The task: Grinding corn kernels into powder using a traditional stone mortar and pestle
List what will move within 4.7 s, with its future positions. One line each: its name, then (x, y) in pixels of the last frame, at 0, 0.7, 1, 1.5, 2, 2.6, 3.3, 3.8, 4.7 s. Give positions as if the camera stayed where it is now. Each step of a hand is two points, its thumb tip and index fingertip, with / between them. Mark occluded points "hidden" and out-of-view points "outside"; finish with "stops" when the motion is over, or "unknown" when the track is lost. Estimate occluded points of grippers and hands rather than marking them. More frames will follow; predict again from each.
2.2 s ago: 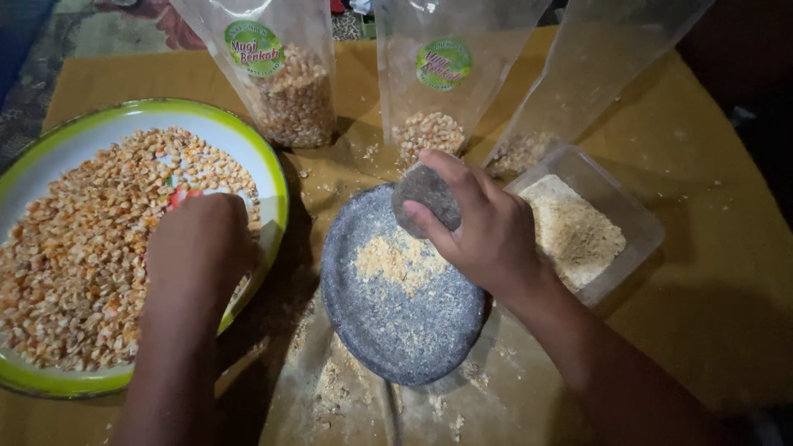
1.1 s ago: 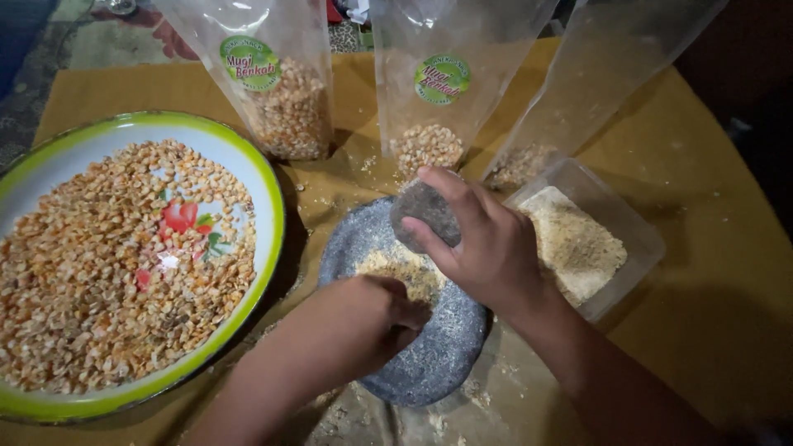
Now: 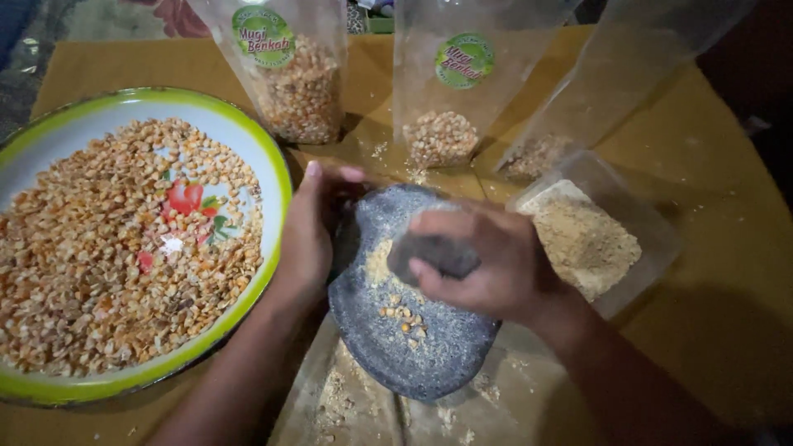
gray stone pestle: (434, 255) (418, 265) (420, 258) (421, 247) (413, 248) (410, 254) (425, 241) (416, 242) (429, 241)
left hand: (312, 166)/(361, 178) (292, 167)/(368, 189) (294, 165)/(369, 188) (338, 173)/(384, 185) (355, 191)/(393, 183) stops
right hand: (416, 261)/(418, 226) (385, 294)/(390, 271) (388, 281)/(388, 260) (391, 273)/(395, 243) (383, 262)/(380, 245) (374, 275)/(373, 252) (387, 263)/(398, 232) (377, 267)/(382, 235) (394, 258)/(397, 232)

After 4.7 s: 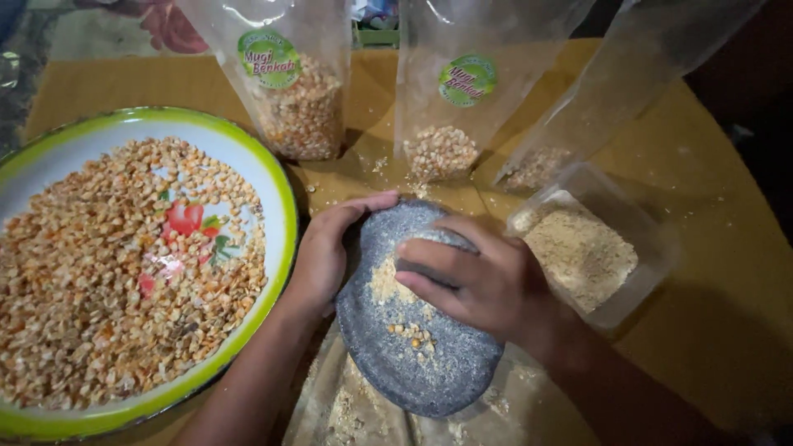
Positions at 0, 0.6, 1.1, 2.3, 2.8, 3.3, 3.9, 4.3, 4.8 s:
gray stone pestle: (436, 256) (445, 250) (437, 256) (435, 258) (440, 254) (435, 264) (425, 272) (415, 298) (411, 302)
right hand: (400, 274)/(404, 248) (411, 268)/(410, 236) (403, 271)/(396, 246) (396, 273)/(392, 246) (403, 267)/(399, 244) (395, 285)/(385, 247) (387, 292)/(392, 266) (374, 331)/(379, 302) (367, 334)/(374, 313)

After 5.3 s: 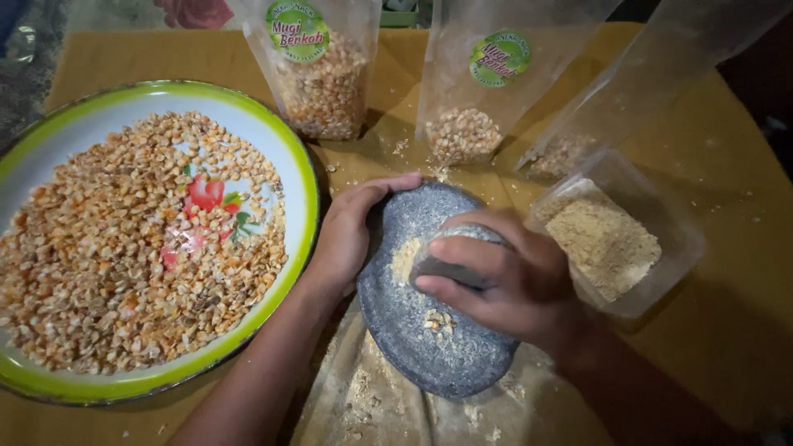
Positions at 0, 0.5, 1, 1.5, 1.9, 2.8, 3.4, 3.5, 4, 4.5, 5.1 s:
gray stone pestle: (456, 256) (453, 260) (447, 260) (451, 260) (458, 252) (447, 253) (440, 261) (452, 263) (471, 270) (470, 263) (474, 250)
right hand: (419, 283)/(440, 246) (414, 281)/(419, 260) (412, 287)/(414, 261) (413, 287)/(419, 261) (418, 274)/(428, 248) (411, 280)/(414, 255) (407, 289)/(409, 264) (414, 292)/(419, 260) (431, 303)/(445, 287) (439, 302)/(450, 261) (437, 278)/(449, 255)

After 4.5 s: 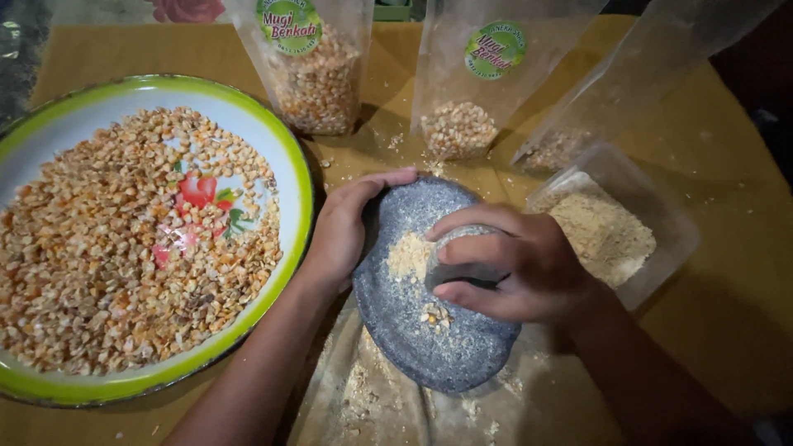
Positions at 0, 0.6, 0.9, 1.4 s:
right hand: (435, 297)/(446, 256) (433, 273)/(445, 249) (429, 271)/(433, 259) (438, 301)/(442, 293)

